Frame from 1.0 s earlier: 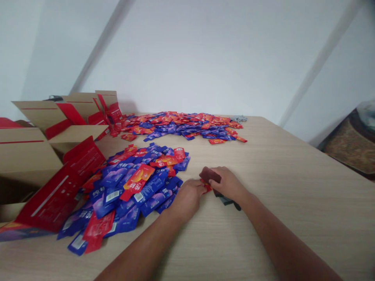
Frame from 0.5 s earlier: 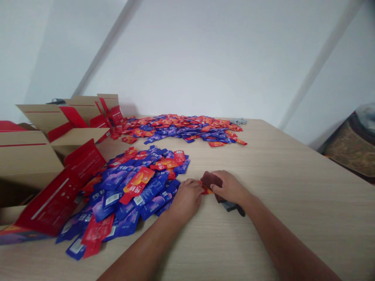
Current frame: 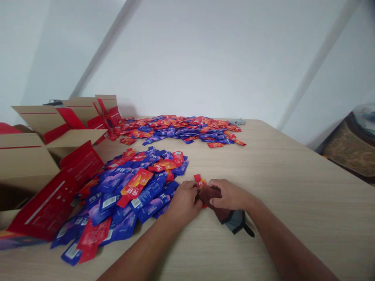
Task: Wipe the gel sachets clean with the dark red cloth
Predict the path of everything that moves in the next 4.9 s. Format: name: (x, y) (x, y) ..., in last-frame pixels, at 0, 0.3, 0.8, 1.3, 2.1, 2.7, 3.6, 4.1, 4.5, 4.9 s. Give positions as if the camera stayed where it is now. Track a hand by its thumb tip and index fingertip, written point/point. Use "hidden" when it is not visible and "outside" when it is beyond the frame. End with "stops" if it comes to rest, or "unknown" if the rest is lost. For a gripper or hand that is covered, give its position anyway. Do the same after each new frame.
dark red cloth with grey underside: (217, 204) (221, 205) (215, 191) (213, 189) (212, 184) (212, 183) (214, 173) (215, 177) (211, 188) (212, 180)
red and orange gel sachet: (206, 192) (206, 192) (206, 201) (204, 200) (205, 198) (205, 197) (207, 192) (207, 193) (205, 200) (207, 195)
right hand: (214, 202)/(211, 196) (218, 201)/(213, 196) (212, 192)/(205, 183) (210, 189)/(204, 181) (210, 185)/(206, 180) (210, 184)/(207, 179) (213, 174)/(212, 169) (214, 178)/(213, 174) (209, 190)/(205, 183) (212, 182)/(210, 178)

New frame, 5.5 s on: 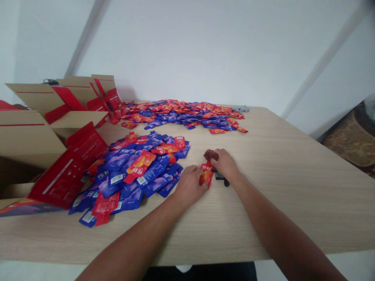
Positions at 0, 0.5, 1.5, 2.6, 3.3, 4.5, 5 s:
dark red cloth with grey underside: (213, 158) (217, 156) (216, 158) (209, 158) (213, 168) (220, 161) (217, 173)
red and orange gel sachet: (207, 174) (209, 174) (139, 145) (142, 148) stops
red and orange gel sachet: (217, 131) (217, 131) (217, 131) (219, 129) (211, 148) (204, 169) (200, 160)
left hand: (204, 182)/(204, 180) (209, 184)/(207, 169) (133, 147)/(131, 142) (216, 135)/(217, 130) (205, 156)/(203, 156) (204, 178)/(201, 175) (208, 168)/(206, 168)
right hand: (213, 159)/(213, 156) (215, 156)/(216, 152) (214, 157)/(215, 153) (207, 164)/(206, 160) (211, 170)/(210, 168) (219, 156)/(219, 154) (215, 158)/(212, 155)

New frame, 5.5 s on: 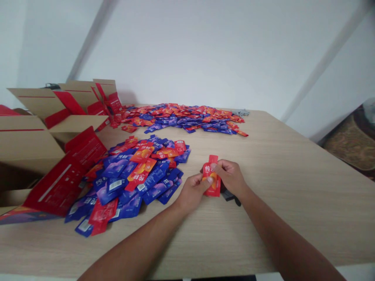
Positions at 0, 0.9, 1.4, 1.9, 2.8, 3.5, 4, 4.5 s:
red and orange gel sachet: (212, 176) (208, 192) (205, 196) (203, 186) (198, 172) (199, 165) (200, 158) (201, 157)
left hand: (213, 177)/(212, 184) (205, 172)/(202, 180) (206, 174)/(204, 181) (196, 165)/(197, 172) (191, 162)/(192, 169) (195, 163)/(197, 170) (196, 165)/(196, 174) (197, 165)/(198, 174)
right hand: (212, 165)/(217, 174) (207, 170)/(212, 178) (206, 171)/(209, 180) (205, 170)/(209, 180) (204, 169)/(208, 178) (207, 166)/(208, 174) stops

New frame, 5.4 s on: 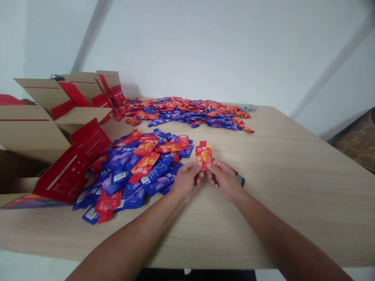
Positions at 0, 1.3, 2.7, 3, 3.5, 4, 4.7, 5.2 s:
dark red cloth with grey underside: (239, 179) (239, 179) (239, 179) (239, 179) (220, 172) (226, 161) (220, 166) (217, 167)
red and orange gel sachet: (204, 156) (203, 159) (205, 168) (201, 163) (201, 168) (206, 174) (211, 177) hidden
left hand: (203, 162)/(202, 172) (194, 163)/(199, 157) unknown
right hand: (208, 163)/(209, 172) (212, 161)/(214, 173) (214, 164)/(210, 175) (205, 171)/(211, 176) (213, 169)/(215, 163) (223, 163)/(222, 154) (218, 169)/(216, 156) (214, 170)/(213, 158)

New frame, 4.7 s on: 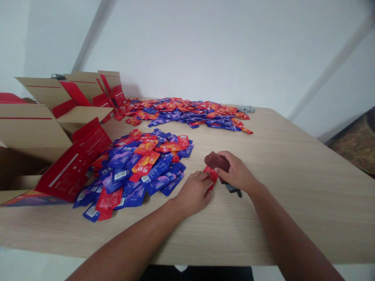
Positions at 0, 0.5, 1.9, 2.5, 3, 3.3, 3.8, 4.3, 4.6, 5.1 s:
dark red cloth with grey underside: (219, 165) (216, 166) (212, 169) (212, 172) (212, 168) (214, 165) (214, 174) (214, 165) (213, 172) (212, 170)
red and orange gel sachet: (210, 176) hidden (209, 184) (210, 184) (210, 182) (209, 177) (210, 183) (208, 176) (209, 181) (208, 181)
right hand: (218, 169)/(215, 156) (213, 169)/(213, 158) (210, 170)/(207, 161) (212, 175)/(207, 169) (212, 170)/(208, 162) (214, 167)/(212, 159) (213, 177)/(208, 168) (214, 167)/(212, 159) (212, 174)/(208, 165) (211, 173)/(207, 163)

